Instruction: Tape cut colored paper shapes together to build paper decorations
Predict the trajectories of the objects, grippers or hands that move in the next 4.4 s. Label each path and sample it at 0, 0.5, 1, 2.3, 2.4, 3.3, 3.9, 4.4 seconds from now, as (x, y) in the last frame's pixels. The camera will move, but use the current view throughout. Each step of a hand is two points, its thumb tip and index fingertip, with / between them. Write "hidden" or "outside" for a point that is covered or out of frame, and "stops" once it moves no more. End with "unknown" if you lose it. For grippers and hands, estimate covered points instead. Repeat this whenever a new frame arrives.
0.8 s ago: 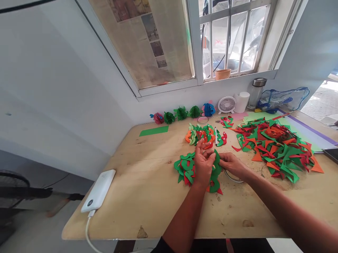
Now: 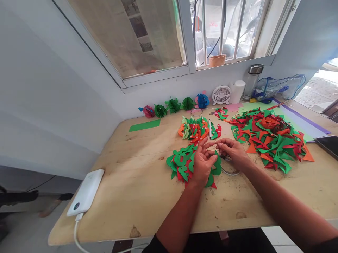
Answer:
left hand: (219, 157)/(208, 138) (220, 158)/(210, 139) (210, 153)/(203, 139) (210, 151)/(202, 141) (211, 152)/(203, 141) stops
right hand: (217, 144)/(216, 145) (217, 144)/(219, 147) (214, 149)/(216, 151) (212, 150)/(215, 153) (212, 150)/(215, 153) (213, 152)/(215, 153) stops

